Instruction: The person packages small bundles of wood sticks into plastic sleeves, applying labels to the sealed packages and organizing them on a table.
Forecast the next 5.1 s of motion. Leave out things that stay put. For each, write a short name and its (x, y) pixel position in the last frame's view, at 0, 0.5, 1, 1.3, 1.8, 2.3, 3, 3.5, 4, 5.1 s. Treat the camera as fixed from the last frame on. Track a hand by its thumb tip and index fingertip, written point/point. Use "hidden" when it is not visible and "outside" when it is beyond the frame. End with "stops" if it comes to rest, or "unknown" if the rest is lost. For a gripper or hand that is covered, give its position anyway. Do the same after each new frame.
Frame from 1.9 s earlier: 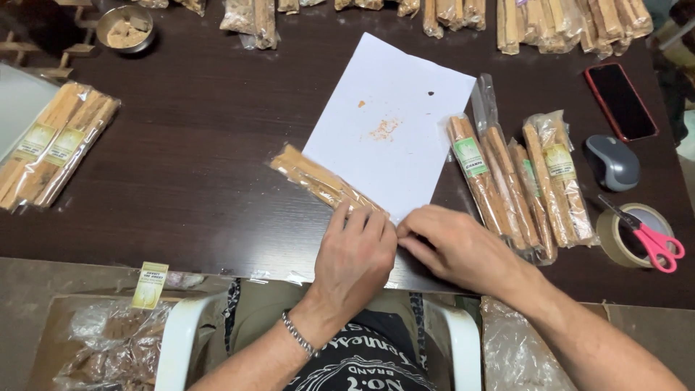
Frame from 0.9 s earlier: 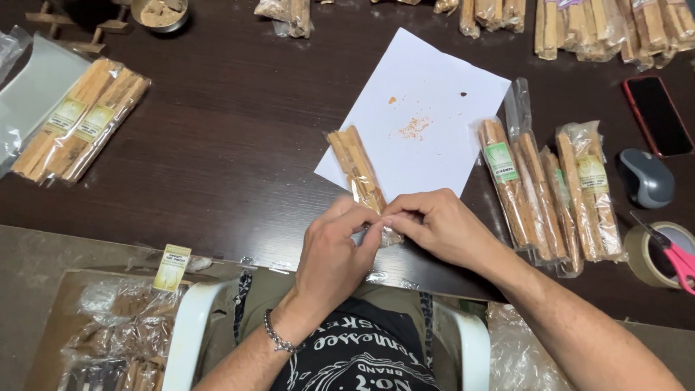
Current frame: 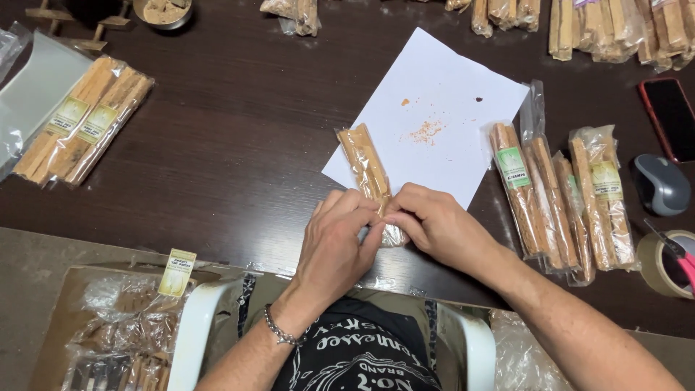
clear packet of pale wood sticks: (371, 181) (370, 181) (366, 176) (365, 174) (362, 181) (360, 180) (362, 178) (361, 177) (361, 176) (363, 164)
small piece of clear tape: hidden hidden hidden hidden hidden hidden (154, 256) (156, 253) (162, 260) (388, 209)
left hand: (383, 227)/(377, 235) (379, 221)/(375, 232) (377, 216)/(374, 225) (372, 219)/(371, 223) (352, 306)/(355, 305) (110, 249)/(119, 282) (152, 259)/(161, 263) (159, 246)/(154, 274) (168, 267)/(169, 249) (402, 227)/(415, 186)
right hand: (385, 215)/(390, 221) (394, 213)/(390, 209) (366, 312)/(381, 254) (357, 302)/(375, 236) (360, 317)/(374, 235) (357, 328)/(372, 230) (360, 320)/(372, 227) (361, 319)/(373, 228) (363, 316)/(374, 228) (348, 313)/(374, 238)

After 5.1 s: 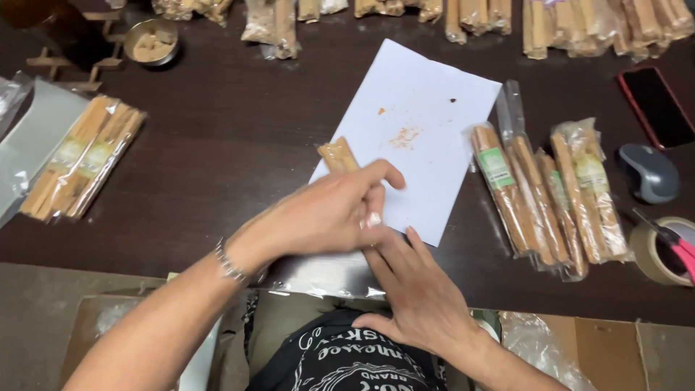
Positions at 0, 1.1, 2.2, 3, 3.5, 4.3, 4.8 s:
clear packet of pale wood sticks: (350, 177) (348, 173) (353, 190) (339, 180) (344, 184) (342, 132) (334, 134)
left hand: (389, 237)/(399, 195) (384, 220)/(379, 196) (371, 220)/(350, 157) (345, 225)/(376, 202) (358, 207)/(384, 207) (340, 107)/(341, 77) (339, 127)/(344, 119)
right hand: (345, 325)/(366, 249) (349, 320)/(365, 243) (354, 317)/(363, 244) (363, 316)/(367, 238) (374, 324)/(368, 256) (338, 200)/(331, 167) (341, 198)/(334, 169)

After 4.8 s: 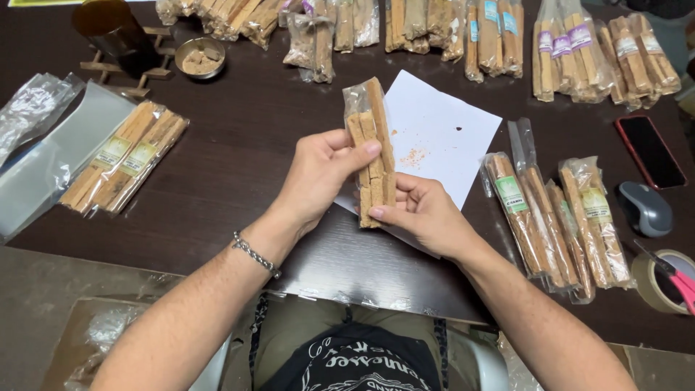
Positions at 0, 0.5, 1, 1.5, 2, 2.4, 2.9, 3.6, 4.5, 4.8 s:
clear packet of pale wood sticks: (371, 154) (362, 152) (316, 150) outside (223, 180) (239, 188) stops
yellow-green paper label: (204, 290) (204, 290) (204, 290) (204, 290) (204, 290) (204, 290) (209, 289) (244, 289) (248, 203) (246, 194)
left hand: (380, 148)/(380, 142) (363, 141)/(368, 153) (302, 136)/(307, 155) outside (213, 160)/(218, 176) (170, 226)/(158, 263) (207, 299)/(215, 319) (217, 274)/(208, 256) (235, 204)/(239, 200) (233, 199)/(239, 196)
right hand: (370, 212)/(364, 186) (362, 212)/(355, 187) (334, 217)/(328, 181) (414, 234)/(399, 197) unknown

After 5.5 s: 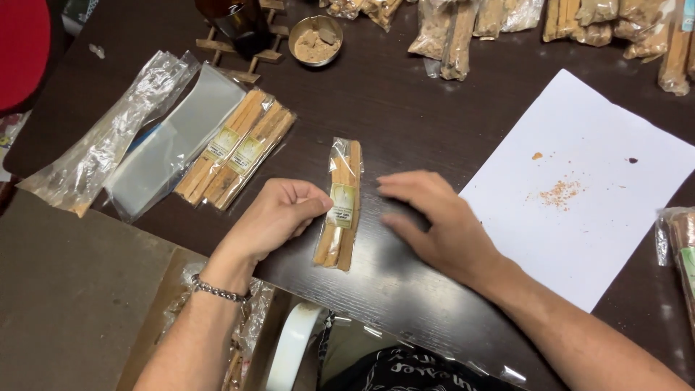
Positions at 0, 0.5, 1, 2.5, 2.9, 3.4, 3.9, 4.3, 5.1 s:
clear packet of pale wood sticks: (341, 204) (341, 204) (337, 204) (358, 209) (431, 214) (486, 216) (473, 212) (467, 214) (470, 225)
yellow-green paper label: (341, 205) (342, 204) (339, 205) (355, 223) (433, 236) (500, 236) (489, 234) (481, 234) (486, 252)
left hand: (324, 206)/(331, 213) (333, 204)/(339, 211) (332, 213)/(341, 207) (358, 238)/(342, 212) (426, 258)/(406, 194) (478, 244)/(453, 207) (469, 237)/(446, 207) (478, 247)/(447, 206) (477, 267)/(447, 213)
right hand: (385, 217)/(379, 188) (359, 291)/(341, 212) (358, 289)/(337, 213) (409, 233)/(420, 175) (444, 244)/(454, 175) (476, 218)/(481, 209) (473, 218)/(465, 205) (470, 222)/(470, 227) (467, 228)/(467, 220)

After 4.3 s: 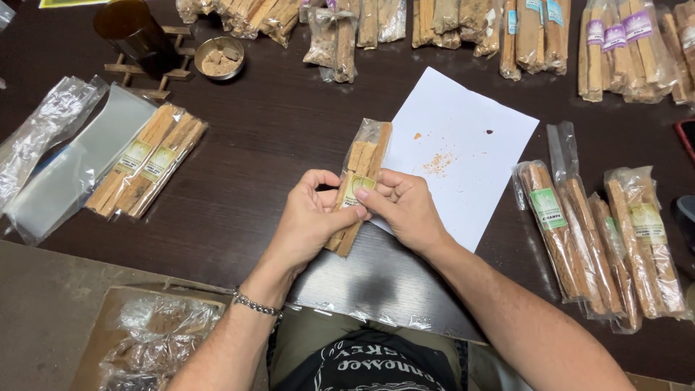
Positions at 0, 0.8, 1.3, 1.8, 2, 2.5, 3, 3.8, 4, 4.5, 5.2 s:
clear packet of pale wood sticks: (358, 188) (360, 197) (322, 170) (142, 153) (136, 158) stops
yellow-green paper label: (357, 195) (359, 207) (315, 180) (142, 151) (142, 153) (142, 159) stops
green-labeled sleeve of wood sticks: (552, 228) (552, 228) (552, 228) (552, 228) (552, 228) (552, 228) (542, 226) (492, 216) (436, 233) (428, 226) (419, 224)
white sheet of paper: (442, 164) (442, 164) (442, 164) (442, 164) (442, 164) (440, 162) (403, 159) stops
left hand: (367, 213)/(342, 184) (369, 230)/(343, 191) (316, 203)/(292, 163) (150, 166)/(120, 145) (228, 180)/(191, 136) (399, 257)/(401, 201) (364, 271)/(363, 215) (431, 253)/(426, 201) (459, 237)/(460, 206) (408, 172)/(421, 165) (274, 106)/(329, 102)
right hand: (358, 192)/(360, 198) (350, 194)/(353, 190) (360, 194)/(352, 166) (350, 222)/(348, 174) (345, 206)/(333, 178) (589, 289)/(580, 240) (571, 296)/(589, 268) (527, 260)/(506, 228) (486, 273)/(451, 241) (452, 299)/(458, 251) (492, 299)/(491, 275)

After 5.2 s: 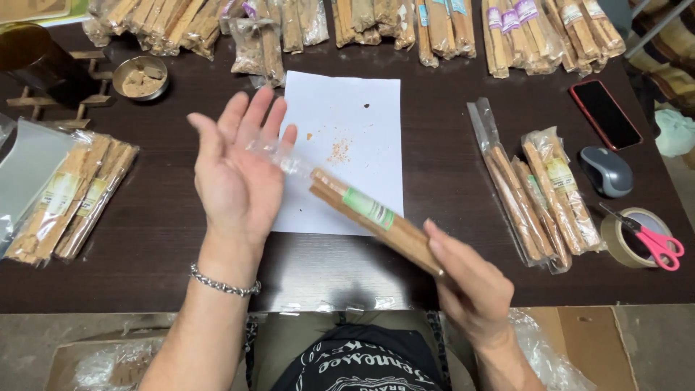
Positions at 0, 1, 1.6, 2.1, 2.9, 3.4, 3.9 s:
green-labeled sleeve of wood sticks: (371, 214) (339, 211) (353, 208) (344, 188) (332, 190) (329, 196) (323, 199)
left hand: (199, 117)/(256, 106) (352, 206)/(353, 176) (371, 214)/(371, 192) (363, 206)/(366, 187) (328, 250)/(340, 258) (326, 261)/(335, 272) (324, 261)/(321, 317)
right hand: (442, 266)/(434, 243) (376, 297)/(363, 312) (383, 301)/(365, 310) (366, 283)/(344, 263) (372, 272)/(340, 254) (348, 264)/(314, 245) (339, 260)/(302, 248)

